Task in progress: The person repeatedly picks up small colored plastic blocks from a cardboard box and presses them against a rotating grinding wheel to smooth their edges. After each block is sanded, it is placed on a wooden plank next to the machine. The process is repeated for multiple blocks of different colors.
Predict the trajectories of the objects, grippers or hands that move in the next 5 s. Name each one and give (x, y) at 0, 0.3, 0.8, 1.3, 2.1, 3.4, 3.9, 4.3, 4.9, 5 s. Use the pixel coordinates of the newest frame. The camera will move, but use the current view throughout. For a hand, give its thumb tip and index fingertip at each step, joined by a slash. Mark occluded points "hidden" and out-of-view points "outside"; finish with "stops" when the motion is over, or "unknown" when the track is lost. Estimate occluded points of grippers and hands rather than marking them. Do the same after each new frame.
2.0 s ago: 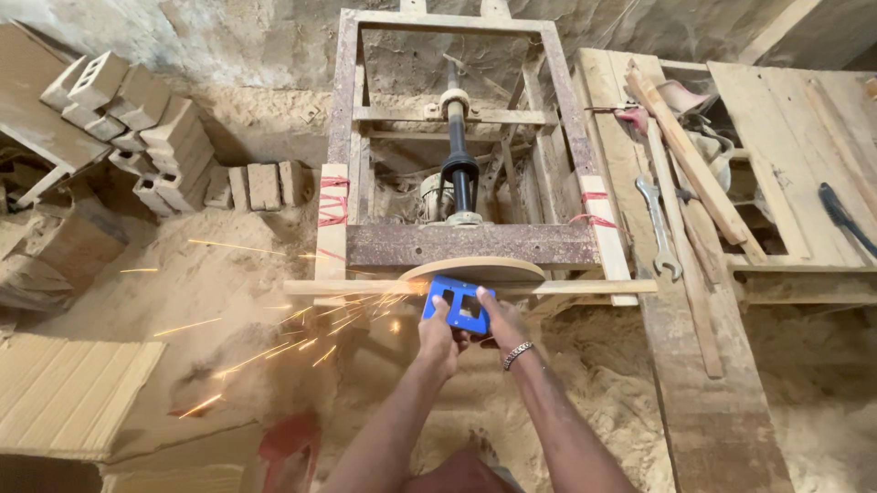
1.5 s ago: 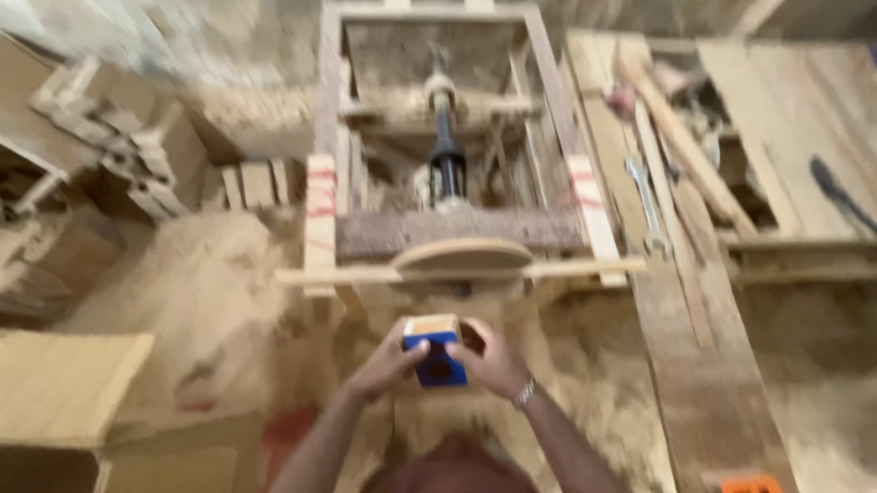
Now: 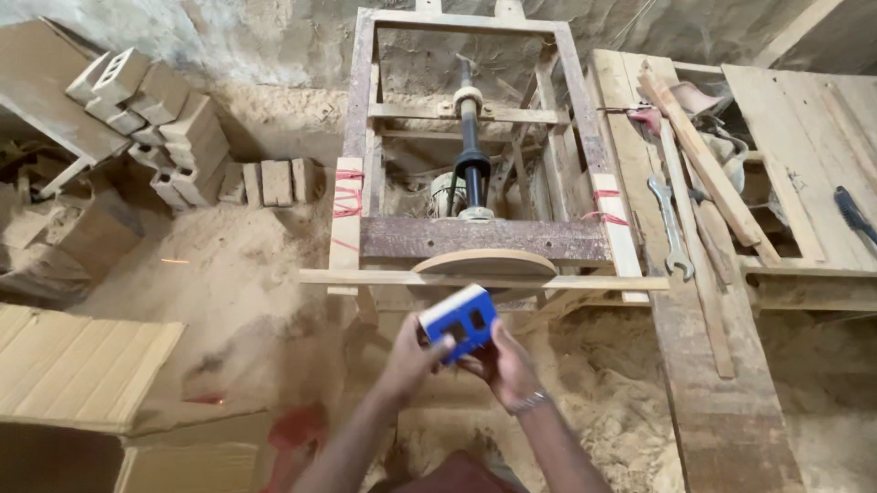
blue block with two cutouts: (459, 323) (499, 350) (498, 378) (546, 402) outside outside hidden hidden hidden hidden
orange block with two cutouts: hidden hidden hidden hidden hidden hidden hidden outside outside (258, 431)
left hand: (448, 333)/(435, 314) (489, 379)/(476, 342) (480, 407)/(475, 368) (518, 407)/(523, 408) outside outside (45, 464)/(42, 462) outside outside (322, 481)/(291, 470)
right hand: (498, 314)/(472, 306) (540, 350)/(507, 337) (535, 391)/(526, 357) (586, 411)/(578, 389) outside outside (499, 455)/(500, 426) (426, 437)/(428, 414) (424, 450)/(416, 421) (433, 458)/(419, 426)

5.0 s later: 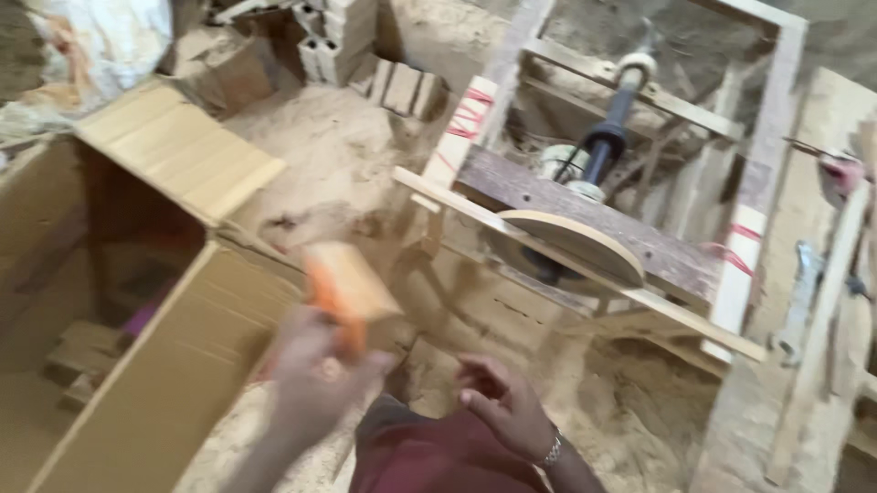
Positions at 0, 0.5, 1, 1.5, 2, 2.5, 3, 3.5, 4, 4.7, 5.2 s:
orange block with two cutouts: (348, 294) (564, 378) (539, 260) (559, 276) (639, 307) (541, 344) (529, 268) (624, 312) (535, 287) (564, 277) (611, 341)
left hand: (382, 365)/(361, 341) (536, 389)/(525, 363) (521, 257)/(529, 266) (548, 276)/(556, 296) (627, 305)/(617, 320) (530, 340)/(529, 345) (518, 262)/(520, 284) (616, 305)/(604, 316) (521, 291)/(525, 292) (556, 280)/(562, 294) (592, 334)/(567, 318)
right hand: (466, 401)/(463, 367) (578, 406)/(567, 383) (574, 268)/(545, 281) (592, 283)/(564, 299) (675, 318)/(640, 325) (554, 340)/(551, 348) (553, 268)/(522, 291) (651, 317)/(617, 333) (563, 299)/(547, 306) (599, 281)/(571, 304) (640, 339)/(622, 349)

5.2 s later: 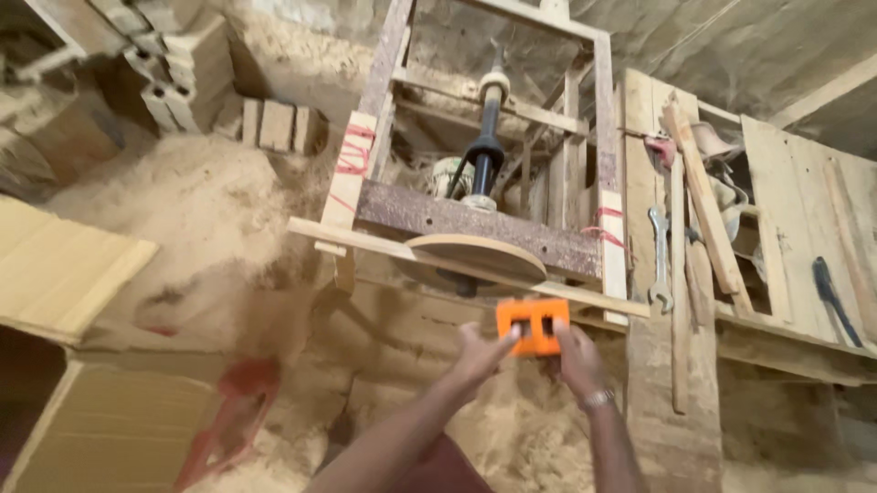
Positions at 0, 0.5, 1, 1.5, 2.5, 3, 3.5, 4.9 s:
orange block with two cutouts: (532, 326) (448, 285) (479, 286) (541, 296) (442, 279) (439, 281) (429, 351) (420, 317)
left hand: (515, 324)/(490, 315) (445, 293)/(452, 310) (469, 287)/(470, 311) (535, 300)/(534, 320) (427, 257)/(440, 273) (428, 260)/(440, 276) (420, 350)/(426, 325) (404, 297)/(410, 308)
right hand: (555, 317)/(543, 330) (471, 284)/(444, 303) (499, 282)/(478, 306) (562, 298)/(538, 317) (470, 283)/(451, 298) (467, 288)/(451, 296) (445, 352)/(450, 334) (449, 309)/(441, 311)

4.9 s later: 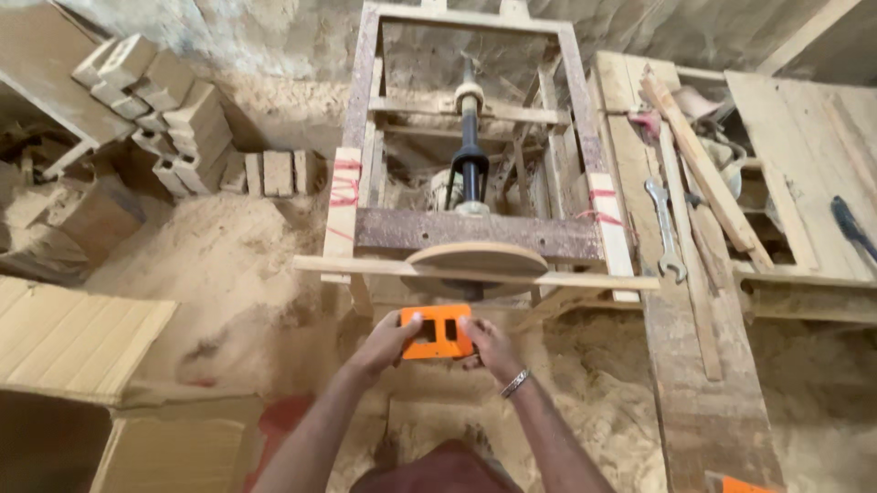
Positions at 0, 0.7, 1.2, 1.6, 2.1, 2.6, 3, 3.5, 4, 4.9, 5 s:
orange block with two cutouts: (437, 331) (458, 289) (445, 338) (446, 334) (444, 294) (432, 292) (475, 365) (466, 315) (456, 298) (618, 472) outside
left hand: (418, 314)/(426, 323) (435, 281)/(455, 297) (435, 339)/(439, 320) (426, 339)/(434, 350) (424, 293)/(438, 311) (416, 274)/(420, 302) (458, 392)/(440, 366) (441, 312)/(451, 319) (438, 276)/(452, 289) (589, 483)/(591, 454) outside/(620, 482)
right hand: (464, 319)/(457, 322) (481, 278)/(468, 299) (458, 340)/(468, 312) (465, 314)/(455, 312) (463, 272)/(456, 296) (459, 288)/(441, 292) (496, 366)/(488, 338) (493, 307)/(483, 311) (478, 289)/(463, 297) outside/(673, 487) outside

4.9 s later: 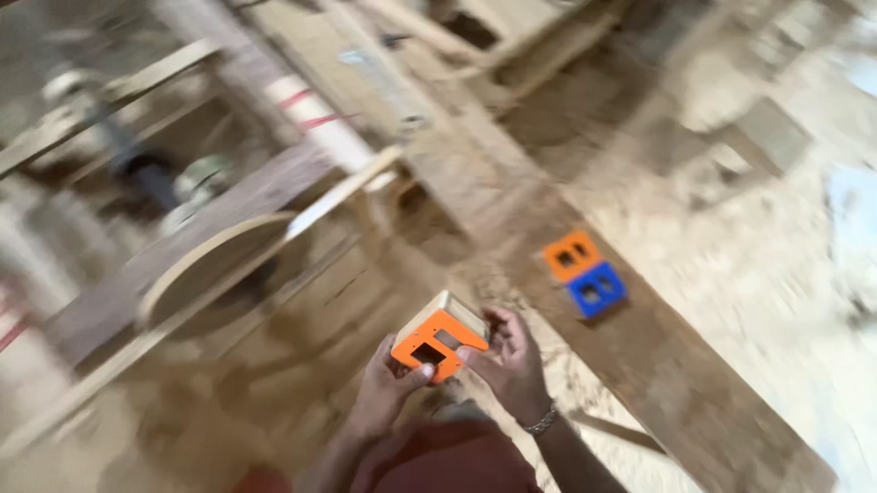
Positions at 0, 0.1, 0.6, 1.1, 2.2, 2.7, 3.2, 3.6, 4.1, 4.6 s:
orange block with two cutouts: (440, 340) (480, 322) (598, 305) (597, 294) hidden hidden hidden hidden hidden hidden
orange block with two cutouts: (571, 255) (571, 255) (566, 224) (549, 230) hidden hidden hidden hidden hidden (539, 214)
red block with two cutouts: hidden hidden hidden hidden hidden outside outside outside (298, 419) (249, 316)
left hand: (430, 366)/(424, 337) (471, 355)/(463, 328) (563, 267)/(557, 241) (559, 263)/(538, 248) (275, 447)/(259, 427) outside outside outside (281, 447)/(256, 414) (232, 346)/(251, 339)
right hand: (462, 353)/(477, 314) (508, 332)/(516, 306) (621, 314)/(631, 312) (583, 321)/(594, 304) (437, 367)/(428, 336) (341, 416)/(330, 394) (340, 405)/(332, 383) (331, 414)/(319, 392) (314, 377)/(298, 378) (263, 297)/(263, 313)

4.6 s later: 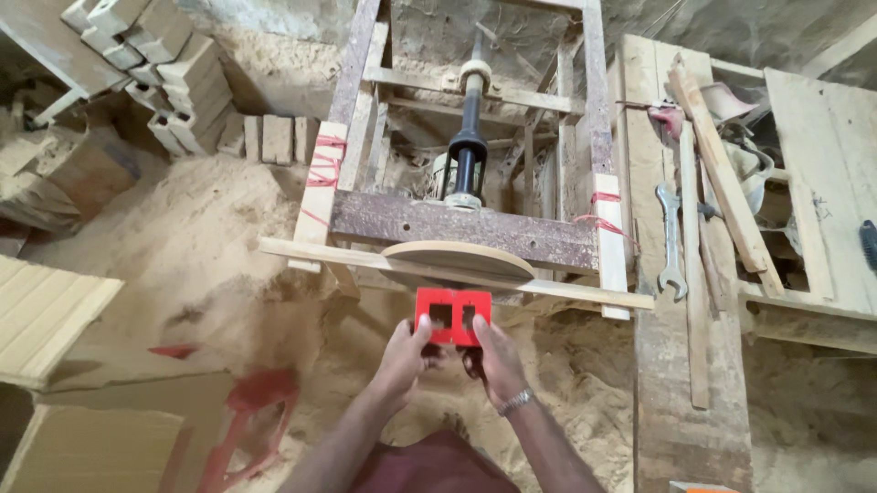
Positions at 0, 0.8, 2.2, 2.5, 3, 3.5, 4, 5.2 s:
red block with two cutouts: (452, 316) (485, 295) (427, 291) (486, 299) (472, 360) (409, 284) (486, 291) (426, 294)
left hand: (423, 321)/(431, 328) (464, 292)/(461, 308) (413, 284)/(414, 299) (470, 294)/(463, 304) (460, 359)/(463, 362) (407, 290)/(415, 295) (486, 293)/(495, 303) (416, 296)/(421, 314)
right hand: (480, 320)/(463, 326) (515, 292)/(498, 315) (446, 287)/(424, 311) (506, 297)/(485, 319) (489, 355)/(487, 363) (435, 280)/(421, 305) (517, 285)/(502, 311) (444, 286)/(430, 318)

